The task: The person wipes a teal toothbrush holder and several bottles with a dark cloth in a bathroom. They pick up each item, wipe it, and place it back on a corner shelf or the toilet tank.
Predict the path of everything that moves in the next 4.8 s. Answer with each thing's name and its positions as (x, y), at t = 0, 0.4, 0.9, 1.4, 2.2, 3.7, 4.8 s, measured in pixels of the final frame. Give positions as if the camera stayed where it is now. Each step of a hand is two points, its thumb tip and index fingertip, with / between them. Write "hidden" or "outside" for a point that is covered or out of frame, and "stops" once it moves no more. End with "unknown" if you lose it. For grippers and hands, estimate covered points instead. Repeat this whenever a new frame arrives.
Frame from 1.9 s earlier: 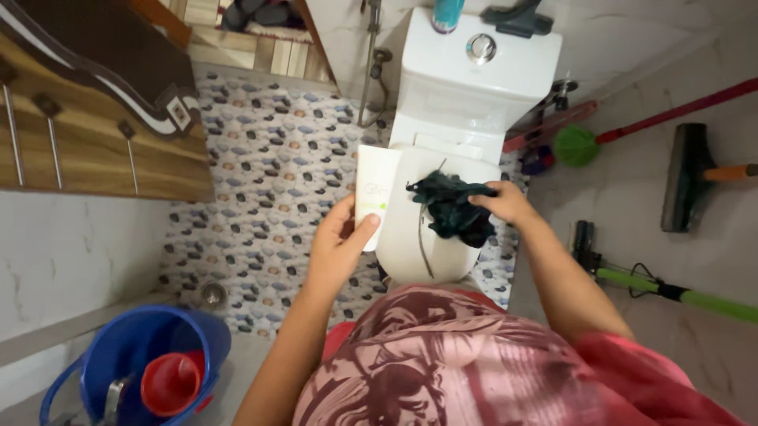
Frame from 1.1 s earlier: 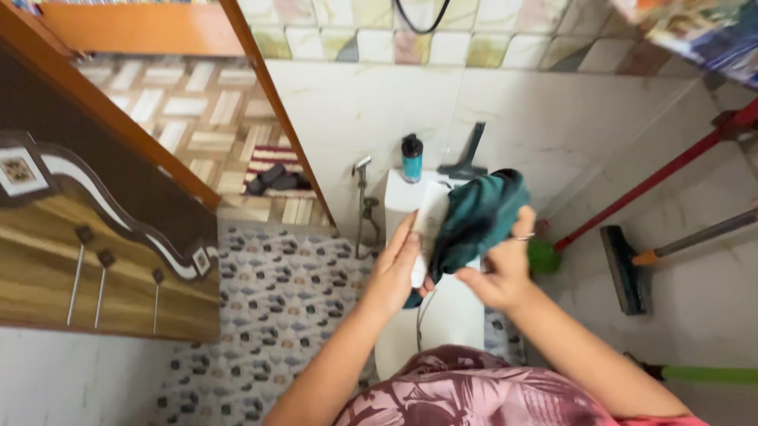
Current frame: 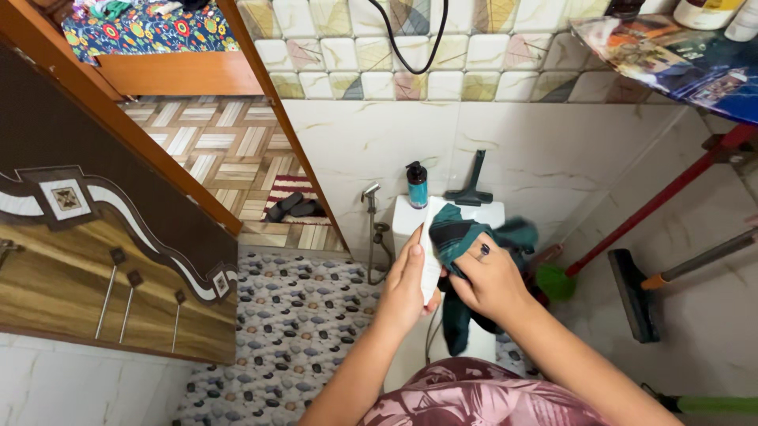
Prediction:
white squeeze tube: (430, 248) (423, 260) (411, 252) (388, 250) (362, 290) (465, 245) (373, 254)
dark teal cloth: (464, 254) (443, 253) (432, 247) (429, 258) (381, 287) (478, 303) (419, 304)
left hand: (414, 246)/(429, 221) (408, 249)/(422, 227) (398, 249)/(409, 225) (373, 257)/(382, 229) (360, 305)/(364, 275) (444, 254)/(465, 269) (382, 259)/(382, 244)
right hand: (457, 267)/(446, 244) (448, 263)/(433, 242) (442, 271)/(431, 252) (432, 294)/(425, 270) (398, 200)/(392, 223) (459, 231)/(456, 232) (399, 295)/(416, 265)

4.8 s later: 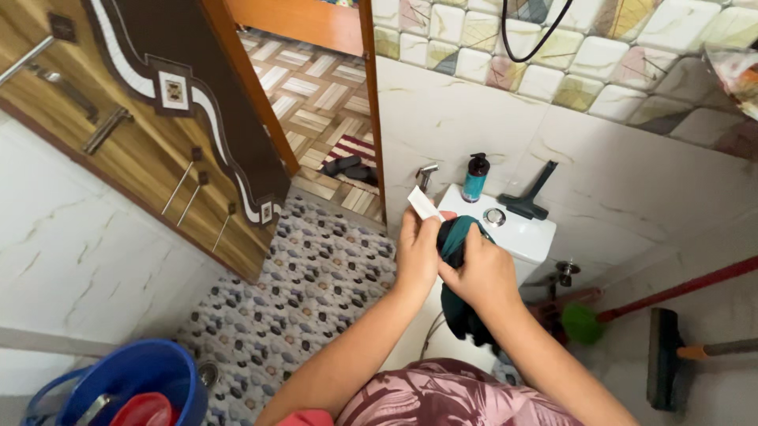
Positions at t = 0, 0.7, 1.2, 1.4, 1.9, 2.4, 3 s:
white squeeze tube: (426, 211) (430, 225) (424, 258) (433, 268) (433, 244) (487, 254) (521, 221)
dark teal cloth: (459, 266) (436, 268) (457, 269) (454, 278) (466, 318) (488, 295) (488, 295)
left hand: (434, 217)/(437, 205) (433, 226)/(439, 209) (440, 261)/(445, 251) (447, 265)/(454, 257) (443, 242)/(446, 232) (488, 249)/(483, 237) (464, 255)/(465, 244)
right hand: (437, 257)/(463, 235) (487, 222)/(463, 235) (472, 237)/(467, 256) (472, 240)/(464, 260) (459, 298)/(472, 299) (490, 264)/(494, 243) (524, 219)/(525, 215)

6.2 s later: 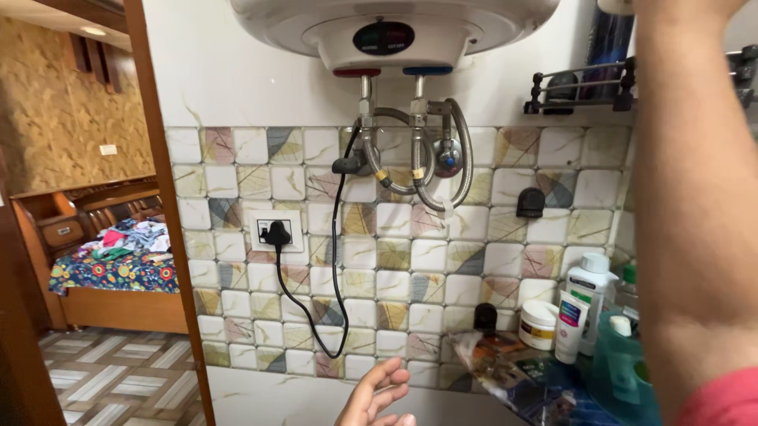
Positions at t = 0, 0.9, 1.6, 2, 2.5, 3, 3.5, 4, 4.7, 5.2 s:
cream bottle with pink cap: (616, 6) outside outside outside outside outside outside outside outside outside
left hand: (411, 419)/(394, 360) outside outside outside outside outside outside outside outside outside

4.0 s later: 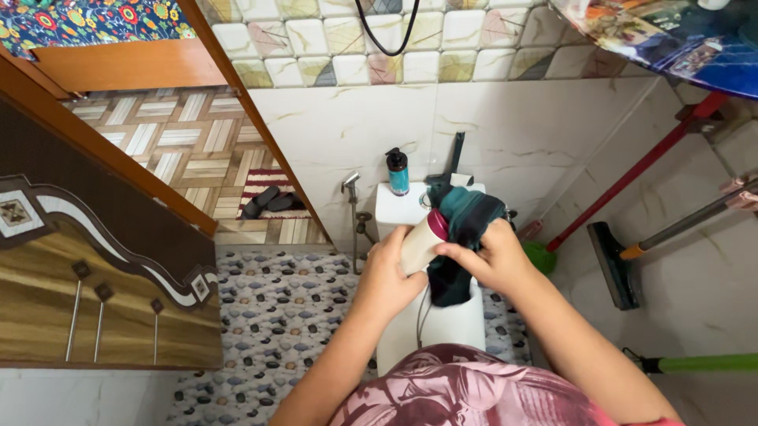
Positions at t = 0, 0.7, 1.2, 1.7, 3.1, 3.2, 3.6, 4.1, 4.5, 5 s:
dark teal cloth: (459, 237) (485, 237) (463, 248) (465, 233) (461, 254) (464, 245) (467, 226) (474, 251) (463, 255) (476, 224)
cream bottle with pink cap: (418, 248) (433, 258) (417, 273) (419, 251) (415, 256) (415, 254) (419, 248) (411, 246) (405, 249) (402, 267)
left hand: (420, 272)/(416, 236) (438, 290)/(433, 251) (422, 299)/(414, 268) (428, 282)/(405, 260) (430, 278)/(422, 244) (428, 277)/(418, 241) (429, 271)/(414, 243) (411, 263)/(401, 231) (402, 265)/(399, 235) (403, 286)/(403, 253)
right hand: (440, 250)/(449, 227) (457, 252)/(462, 225) (453, 259)/(451, 229) (443, 240)/(447, 225) (472, 218)/(457, 213) (462, 252)/(459, 220) (436, 243)/(449, 223) (438, 253)/(449, 239) (433, 259)/(440, 254) (481, 236)/(473, 214)

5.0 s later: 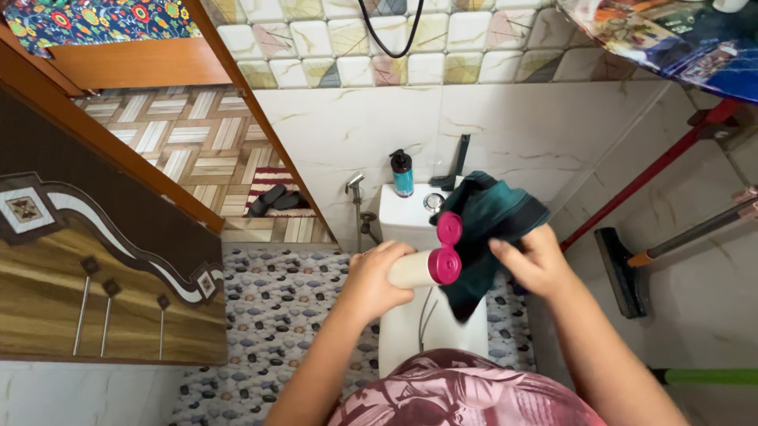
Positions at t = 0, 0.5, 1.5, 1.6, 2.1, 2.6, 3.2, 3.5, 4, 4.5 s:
dark teal cloth: (486, 231) (462, 276) (464, 267) (471, 269) (475, 230) (486, 234) (460, 267) (470, 257) (481, 234) (438, 244)
cream bottle with pink cap: (410, 271) (404, 272) (420, 259) (422, 260) (423, 263) (412, 241) (427, 242) (416, 237) stops
left hand: (410, 291)/(411, 257) (389, 286)/(403, 262) (420, 291)/(422, 258) (423, 291)/(422, 257) (434, 287)/(425, 260) (417, 259)/(410, 225) (418, 256)/(418, 233) (417, 260)/(403, 229) (395, 225)/(399, 204) (393, 252)/(392, 224)
right hand: (491, 243)/(483, 220) (453, 259)/(453, 245) (473, 243)/(460, 217) (462, 252)/(460, 217) (445, 240)/(450, 222) (487, 242)/(490, 216) (457, 213)/(458, 220) (485, 240)/(469, 225) (472, 193)/(470, 183) (427, 204)/(420, 199)

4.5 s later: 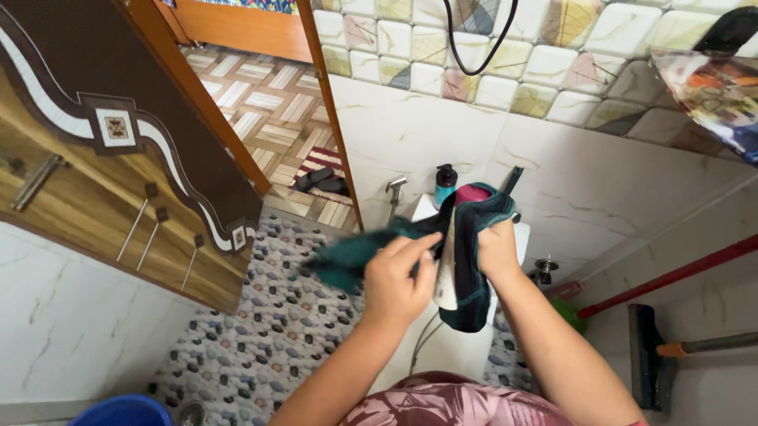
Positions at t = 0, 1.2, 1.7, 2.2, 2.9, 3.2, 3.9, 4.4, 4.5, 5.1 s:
dark teal cloth: (468, 254) (447, 257) (426, 277) (458, 287) (460, 243) (483, 274) (459, 242) (443, 274) (450, 285) (490, 304)
cream bottle with pink cap: (450, 246) (415, 225) (414, 232) (433, 274) (450, 289) (392, 209) (430, 200) (409, 229) (404, 230) (397, 241)
left hand: (427, 249)/(433, 221) (398, 186)/(403, 180) (392, 202)/(407, 191) (435, 271)/(448, 253) (456, 294)/(468, 275) (342, 168)/(348, 169) (453, 196)/(442, 179) (408, 189)/(401, 174) (394, 185)/(387, 172) (377, 183)/(374, 175)
right hand: (468, 214)/(462, 207) (399, 256)/(411, 226) (418, 271)/(425, 241) (468, 248)/(456, 247) (465, 248)/(465, 256) (506, 240)/(497, 233) (443, 228)/(441, 211) (438, 267)/(433, 248) (449, 279)/(443, 265) (496, 267)/(490, 267)

